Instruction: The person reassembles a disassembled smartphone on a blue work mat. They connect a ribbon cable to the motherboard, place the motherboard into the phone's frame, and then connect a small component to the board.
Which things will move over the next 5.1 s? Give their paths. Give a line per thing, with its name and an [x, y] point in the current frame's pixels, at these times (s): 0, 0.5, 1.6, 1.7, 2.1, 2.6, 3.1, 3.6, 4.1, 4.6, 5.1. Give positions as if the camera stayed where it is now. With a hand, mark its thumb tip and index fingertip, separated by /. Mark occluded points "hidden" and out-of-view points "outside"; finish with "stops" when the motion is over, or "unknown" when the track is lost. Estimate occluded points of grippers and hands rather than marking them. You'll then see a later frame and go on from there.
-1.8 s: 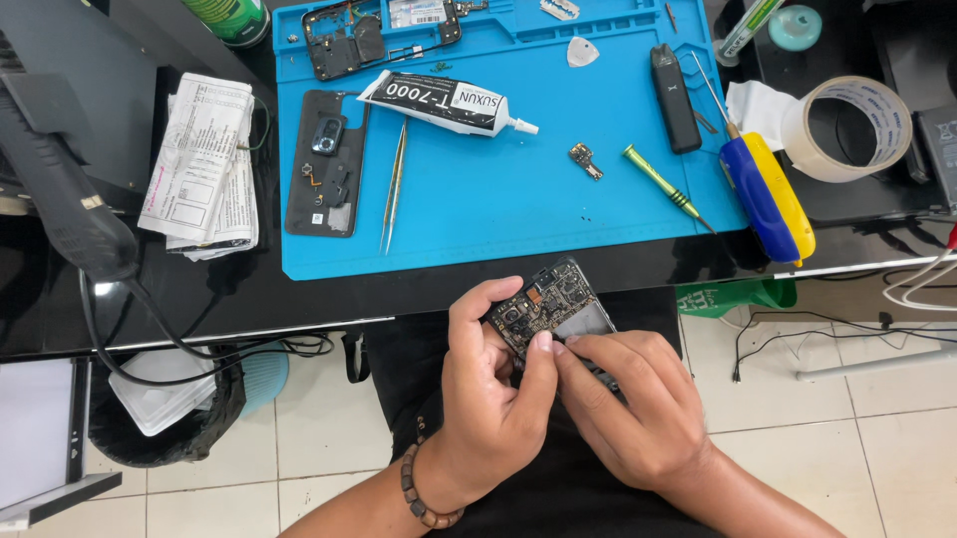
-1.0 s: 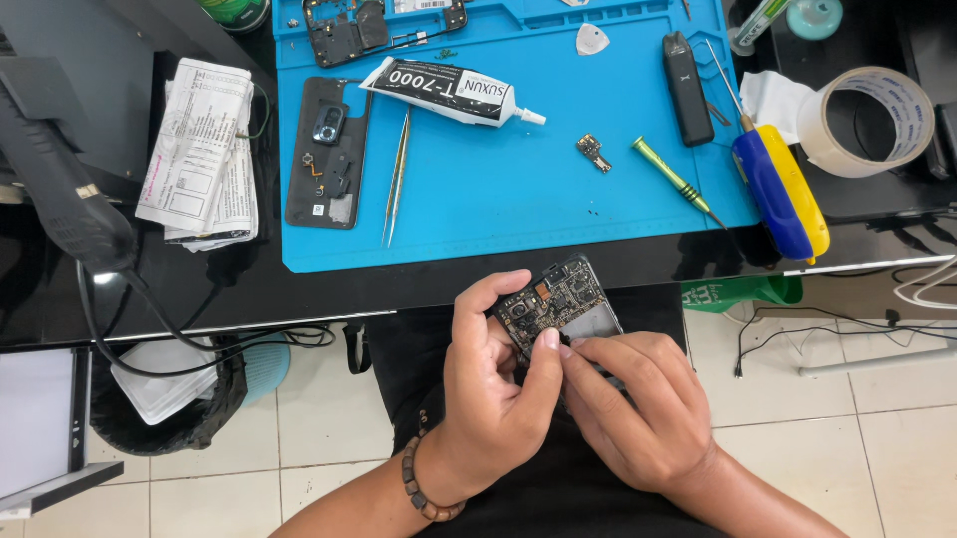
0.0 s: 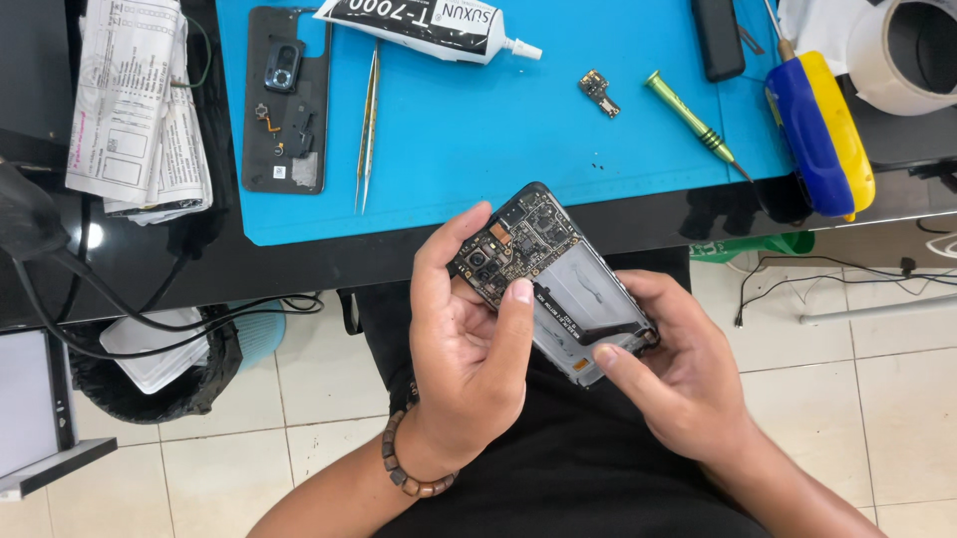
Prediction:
open smartphone body with motherboard: [556, 285] [554, 288] [478, 207] [478, 195] [499, 230] [539, 271] [533, 290] [539, 319] [570, 349] [570, 358] [565, 362]
small charging port circuit board: [598, 93] [598, 93] [598, 93] [598, 93] [598, 93] [598, 93] [588, 98] [573, 254] [641, 255] [624, 278] [595, 289]
left hand: [521, 285]/[487, 211] [518, 295]/[484, 220] [439, 232]/[387, 180] [438, 224]/[386, 172] [431, 204]/[457, 166] [529, 252]/[515, 222] [520, 267]/[507, 211] [524, 301]/[483, 213] [554, 327]/[542, 233] [553, 330]/[549, 249] [550, 332]/[558, 266]
right hand: [600, 345]/[605, 282] [578, 332]/[596, 296] [516, 275]/[558, 161] [520, 261]/[550, 144] [550, 246]/[532, 126] [631, 105]/[640, 44] [598, 105]/[611, 98] [594, 253]/[606, 256] [655, 264]/[627, 231] [644, 293]/[654, 282] [617, 293]/[620, 294]

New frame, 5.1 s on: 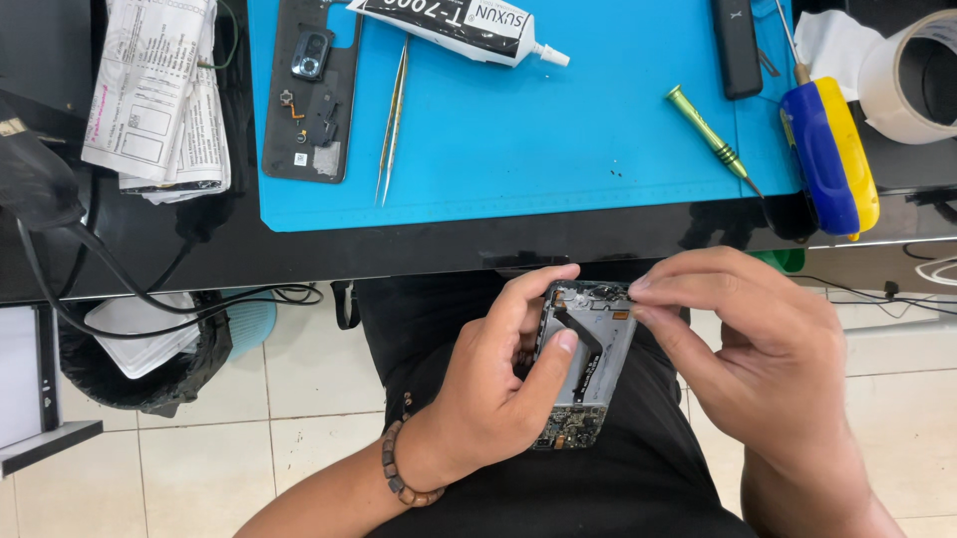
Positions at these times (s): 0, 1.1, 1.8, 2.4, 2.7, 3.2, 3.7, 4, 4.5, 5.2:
open smartphone body with motherboard: [580, 363] [584, 366] [581, 366] [584, 367] [586, 367] [597, 370] [601, 377] [601, 377] [594, 372] [588, 376]
small charging port circuit board: [612, 294] [594, 293] [579, 303] [581, 302] [581, 301] [590, 308] [593, 315] [594, 316] [588, 311] [580, 314]
left hand: [567, 333]/[576, 270] [566, 329]/[578, 270] [565, 326]/[579, 275] [566, 326]/[575, 263] [572, 322]/[586, 276] [583, 323]/[600, 292] [587, 319]/[605, 311] [587, 322]/[604, 313] [573, 316]/[605, 300] [550, 318]/[602, 298]
right hand: [634, 299]/[638, 300] [615, 289]/[625, 293] [606, 297]/[612, 301] [603, 298]/[612, 298] [603, 298]/[611, 298] [616, 302]/[619, 294] [614, 313]/[619, 305] stops

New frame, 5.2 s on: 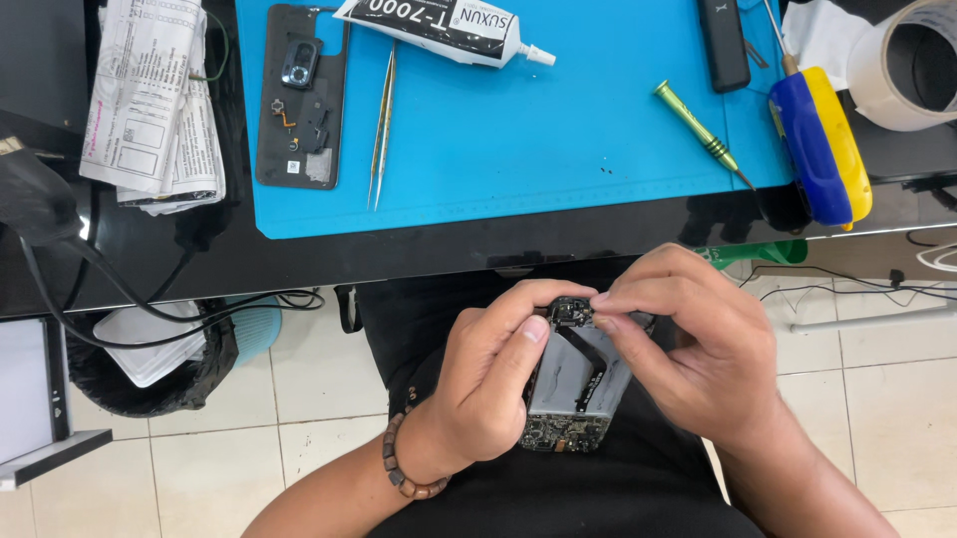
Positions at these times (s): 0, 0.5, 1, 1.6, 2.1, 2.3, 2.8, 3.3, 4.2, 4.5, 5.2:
small charging port circuit board: [571, 312] [568, 309] [562, 304] stops
left hand: [539, 318]/[591, 295] [562, 320]/[586, 296] [561, 318]/[582, 295] [537, 316]/[577, 283] [538, 313]/[578, 288] [538, 313]/[575, 288] [555, 316]/[578, 289] [556, 317]/[578, 286] [553, 316]/[575, 286] [544, 311]/[573, 281] [549, 317]/[576, 292]
right hand: [602, 306]/[603, 306] [596, 303]/[599, 306] [594, 304]/[584, 307] stops

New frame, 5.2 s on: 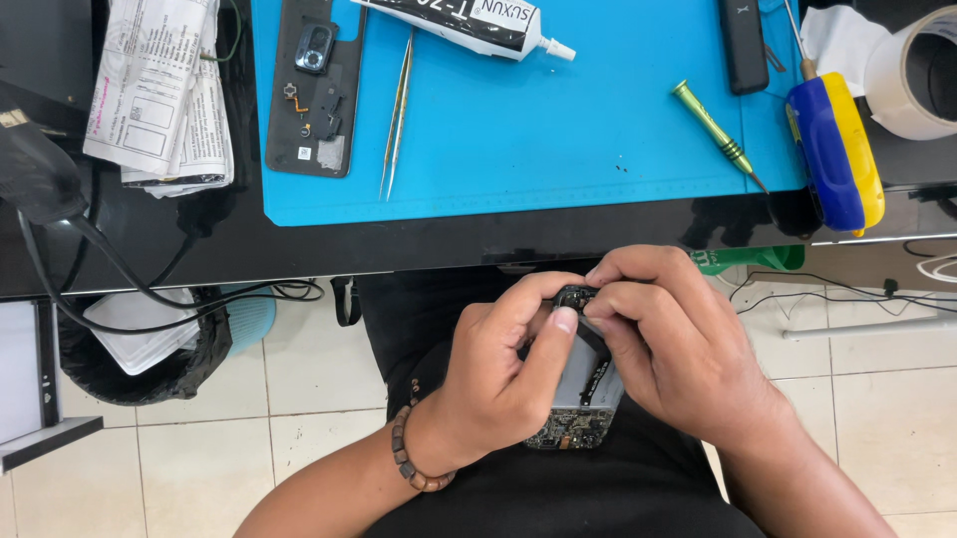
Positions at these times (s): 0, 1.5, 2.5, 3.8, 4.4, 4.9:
open smartphone body with motherboard: [585, 369] [596, 371] [607, 380] [611, 382] stops
small charging port circuit board: [574, 299] [592, 307] [602, 331] [617, 362] [618, 374] [616, 377]
left hand: [566, 313]/[592, 289] [576, 321]/[603, 284] [590, 343]/[610, 305] [596, 371]/[613, 330] [602, 391]/[623, 344] [604, 389]/[621, 346]
right hand: [606, 308]/[604, 303] [617, 325]/[604, 317] [618, 353]/[612, 347] [640, 392]/[641, 382] [634, 382]/[651, 359] [635, 389]/[645, 363]

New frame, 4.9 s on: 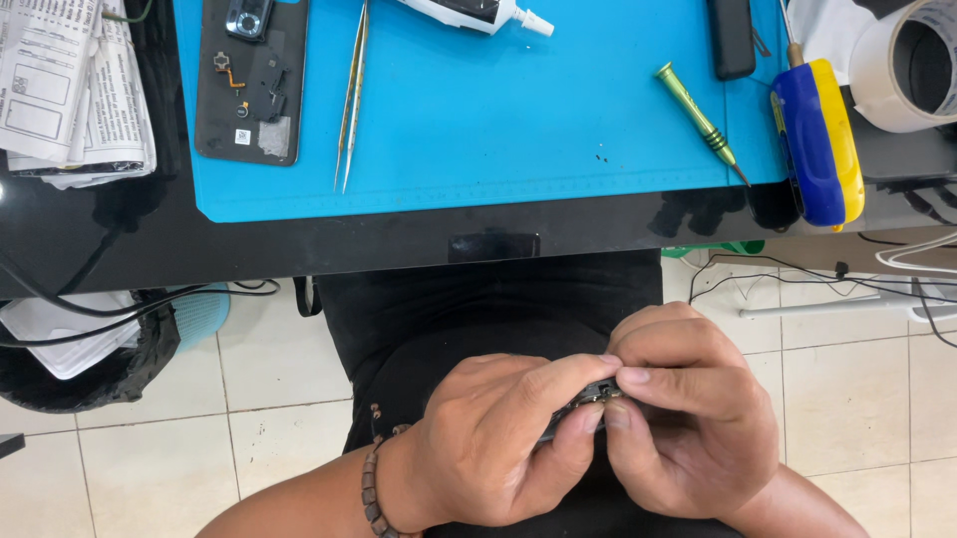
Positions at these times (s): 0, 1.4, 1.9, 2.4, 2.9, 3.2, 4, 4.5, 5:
open smartphone body with motherboard: [600, 407] [587, 399] [586, 398] [582, 410] [583, 409] [579, 420] [603, 453] [616, 455] [596, 439]
small charging port circuit board: [601, 395] [583, 382] [580, 381] [577, 378] [582, 359] [578, 360] [600, 379] [618, 383] [593, 366]
left hand: [590, 411]/[607, 361] [587, 395]/[594, 355] [586, 396]/[592, 352] [567, 393]/[593, 347] [563, 382]/[602, 323] [546, 378]/[599, 321] [582, 398]/[633, 342] [611, 410]/[656, 356] [587, 388]/[621, 349]
right hand: [619, 403]/[633, 378] [601, 387]/[615, 368] [594, 386]/[609, 364] [597, 381]/[607, 359] [598, 362]/[611, 342] [600, 364]/[614, 352] [631, 381]/[632, 366] [630, 390]/[645, 365] [610, 365]/[623, 361]

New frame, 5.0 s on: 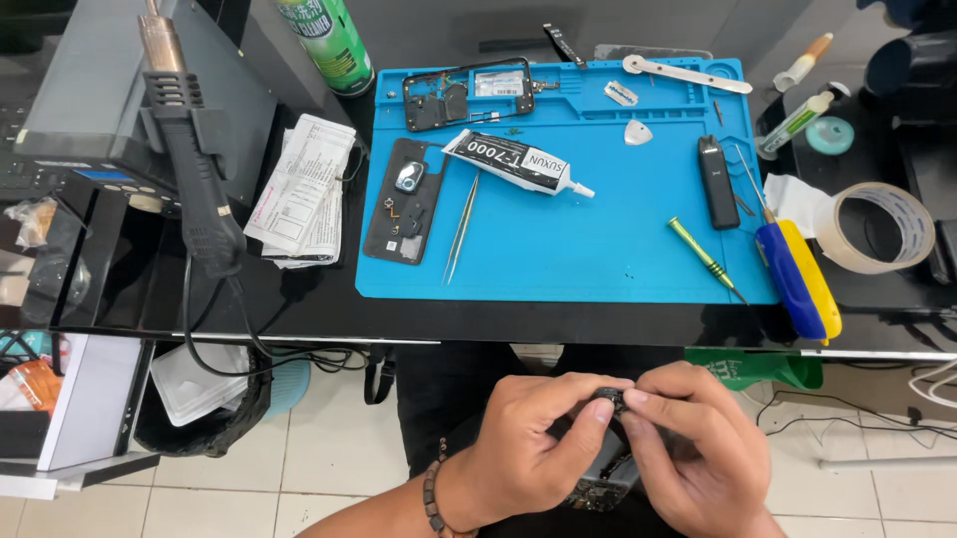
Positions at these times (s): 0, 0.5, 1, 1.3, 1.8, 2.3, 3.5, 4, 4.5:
open smartphone body with motherboard: [613, 451] [586, 401] [589, 405] [601, 430] [593, 447] [594, 440] [593, 439] [582, 422] [533, 406]
small charging port circuit board: [612, 399] [586, 355] [588, 360] [602, 377] [596, 386] [595, 378] [591, 380] [569, 363] [522, 350]
left hand: [604, 403]/[629, 386] [573, 347]/[596, 341] [581, 355]/[596, 349] [596, 378]/[615, 370] [585, 388]/[602, 383] [589, 382]/[602, 377] [582, 378]/[607, 368] [571, 363]/[578, 370] [523, 353]/[532, 357]
right hand: [627, 407]/[633, 399] [600, 367]/[604, 350] [607, 368]/[601, 354] [623, 386]/[617, 374] [625, 392]/[619, 383] [622, 382]/[616, 379] [617, 380]/[605, 377] [635, 349]/[633, 300] [416, 221]/[392, 200]

